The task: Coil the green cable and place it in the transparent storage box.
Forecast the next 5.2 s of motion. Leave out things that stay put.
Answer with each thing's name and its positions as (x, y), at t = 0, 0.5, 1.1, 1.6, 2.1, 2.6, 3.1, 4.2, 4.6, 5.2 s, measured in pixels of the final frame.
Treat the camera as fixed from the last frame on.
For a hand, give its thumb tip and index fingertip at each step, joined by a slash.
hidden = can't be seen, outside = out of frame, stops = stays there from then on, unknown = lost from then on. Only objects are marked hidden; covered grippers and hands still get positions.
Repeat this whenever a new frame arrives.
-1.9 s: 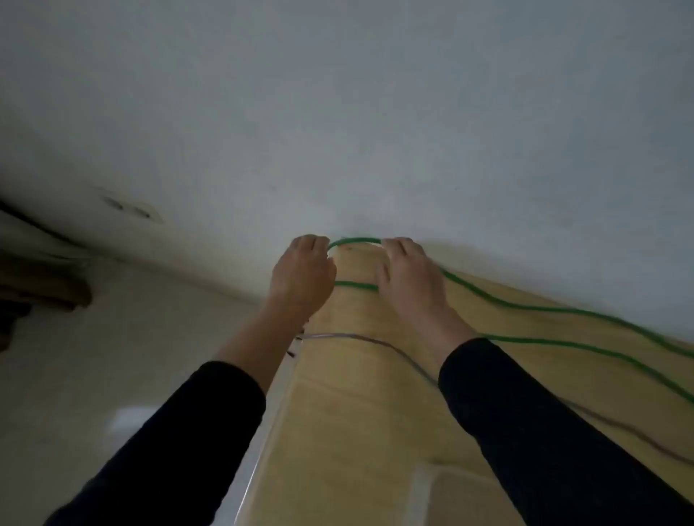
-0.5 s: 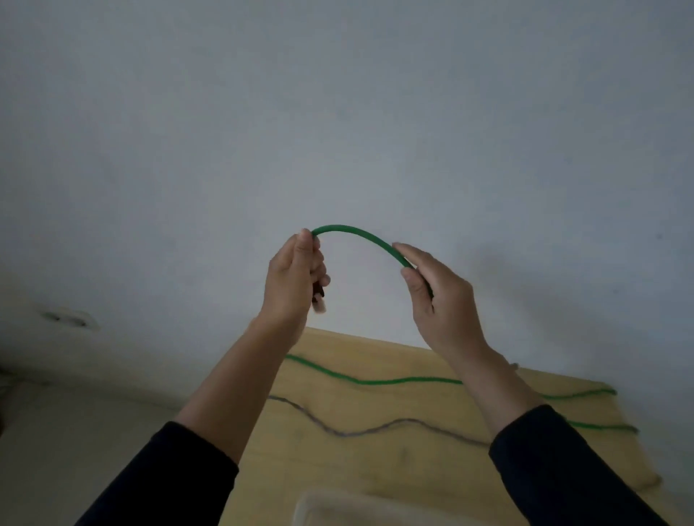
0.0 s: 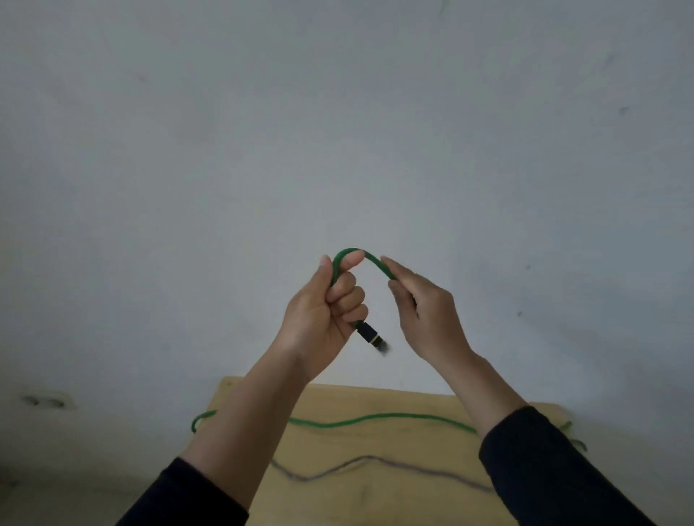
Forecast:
green cable: (374, 259) (341, 311) (378, 257) (344, 293) (359, 267) (303, 240) (357, 290) (357, 284) (369, 299) (357, 286)
left hand: (331, 255)/(365, 258) (318, 232)/(337, 216) (365, 255)/(404, 266) (327, 224)/(349, 212) (345, 248)/(401, 267) (284, 194)/(310, 183) (355, 275)/(374, 312) (319, 246)/(350, 253) (345, 262)/(371, 254) (331, 252)/(354, 234)
right hand: (394, 281)/(383, 255) (361, 311)/(346, 298) (392, 236)/(390, 239) (343, 299)/(353, 308) (378, 237)/(388, 244) (333, 312)/(330, 320) (356, 271)/(347, 246) (385, 253)/(386, 243) (392, 265)/(397, 265) (350, 293)/(341, 278)

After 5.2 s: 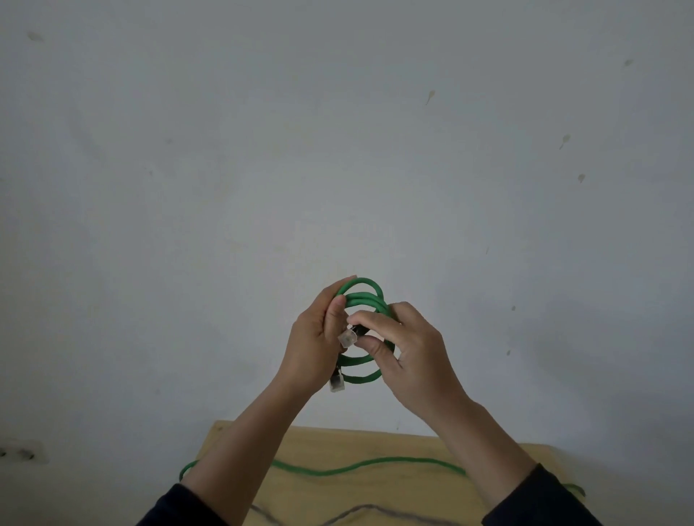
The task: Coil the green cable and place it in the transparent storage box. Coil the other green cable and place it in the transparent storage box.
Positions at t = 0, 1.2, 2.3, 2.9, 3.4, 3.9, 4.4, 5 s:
green cable: (364, 325) (358, 341) outside outside outside outside outside outside
left hand: (340, 294)/(360, 278) (336, 298)/(351, 318) (305, 511)/(310, 487) outside outside outside outside (187, 459)/(192, 444)
right hand: (358, 333)/(350, 318) (362, 312)/(362, 289) (336, 510)/(337, 476) outside outside outside outside (241, 472)/(248, 447)

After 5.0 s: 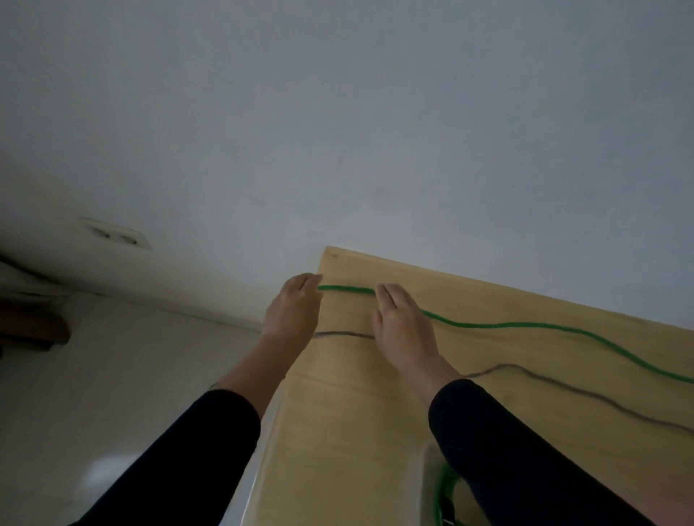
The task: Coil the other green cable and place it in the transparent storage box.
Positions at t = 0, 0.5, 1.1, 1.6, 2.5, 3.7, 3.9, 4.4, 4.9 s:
green cable: (504, 324) (486, 344) (524, 183) (628, 262) (655, 171) (604, 161) (606, 237) (660, 252) (652, 204)
left hand: (315, 290)/(316, 274) (319, 266)/(323, 263) (501, 204)/(532, 238) outside outside outside outside outside outside
right hand: (376, 313)/(381, 288) (390, 298)/(376, 270) (592, 191)/(577, 155) outside outside outside outside outside outside

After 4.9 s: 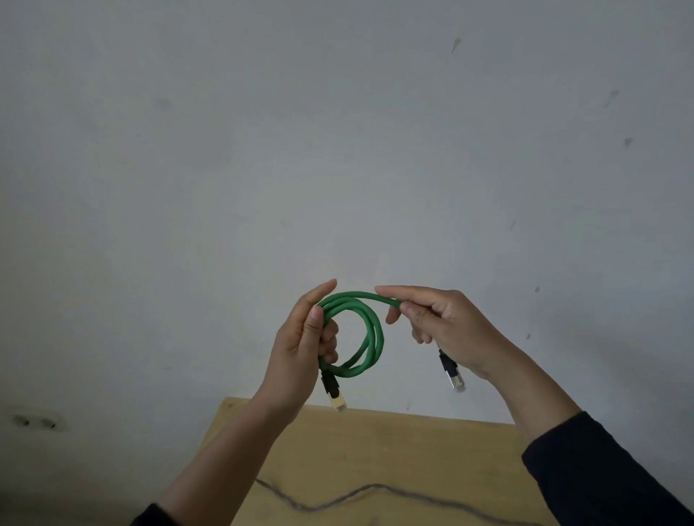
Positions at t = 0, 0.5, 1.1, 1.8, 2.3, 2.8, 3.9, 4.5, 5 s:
green cable: (354, 332) (375, 350) (354, 324) (323, 322) (335, 325) (333, 321) (340, 312) (351, 308) (346, 316)
left hand: (319, 305)/(343, 290) (344, 321)/(367, 302) (318, 298)/(341, 283) (285, 297)/(305, 284) (297, 296)/(320, 291) (315, 294)/(325, 283) (322, 291)/(327, 275) (328, 290)/(337, 274) (319, 301)/(331, 287)
right hand: (403, 304)/(375, 286) (413, 300)/(401, 298) (373, 328)/(357, 331) (352, 323)/(345, 323) (369, 315)/(361, 309) (370, 308)/(360, 306) (347, 353)/(366, 331) (360, 338)/(360, 334) (363, 346)/(367, 301)

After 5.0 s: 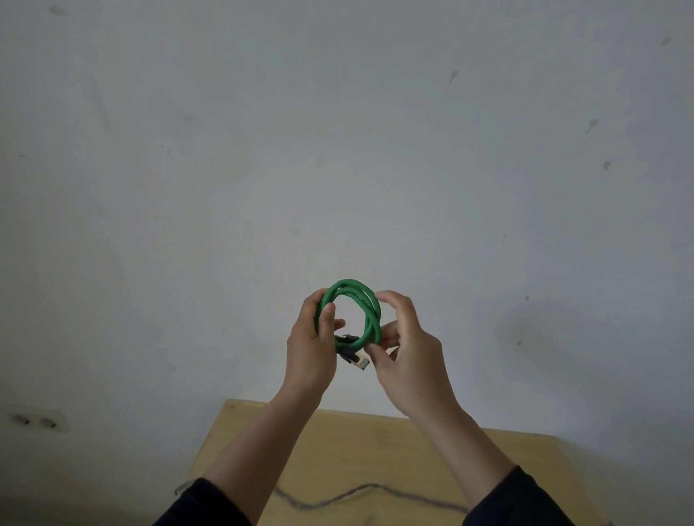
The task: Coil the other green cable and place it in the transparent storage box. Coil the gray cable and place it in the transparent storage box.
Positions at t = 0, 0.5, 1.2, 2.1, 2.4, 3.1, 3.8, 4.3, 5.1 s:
green cable: (351, 314) (365, 322) (359, 331) (354, 347) (362, 424) outside outside outside outside
gray cable: (372, 485) (372, 485) (372, 485) (372, 485) (372, 485) (372, 485) (372, 485) (372, 485) (337, 513)
left hand: (327, 301)/(338, 288) (338, 302)/(352, 289) (341, 313)/(358, 303) (332, 329)/(349, 320) (339, 398)/(350, 385) outside outside outside (178, 489)/(183, 480)
right hand: (367, 343)/(371, 301) (367, 336)/(365, 339) (353, 353)/(362, 344) (365, 336)/(368, 303) (375, 409)/(378, 378) outside outside outside (217, 477)/(224, 446)

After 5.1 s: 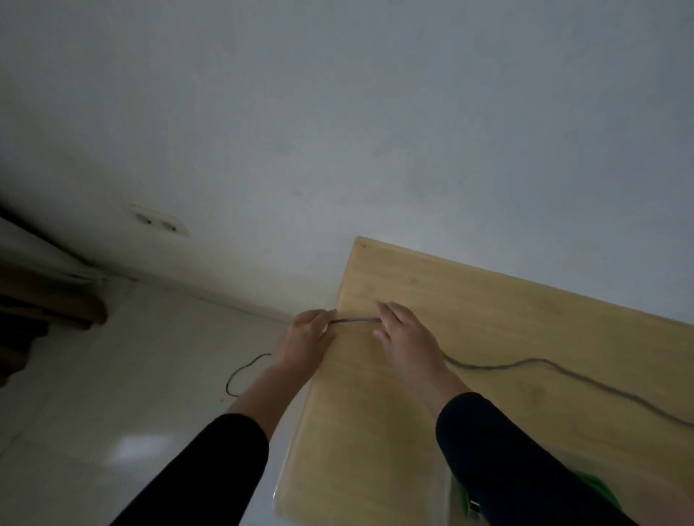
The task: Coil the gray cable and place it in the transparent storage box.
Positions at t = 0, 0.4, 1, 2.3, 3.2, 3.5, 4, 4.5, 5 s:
gray cable: (477, 367) (489, 348) (552, 151) (583, 220) (687, 105) (551, 188) outside (643, 109) (636, 195)
left hand: (333, 327)/(332, 316) (347, 268)/(350, 273) (526, 134)/(558, 154) outside unknown
right hand: (376, 325)/(378, 295) (406, 273)/(396, 257) (693, 207)/(681, 159) outside outside outside outside outside outside

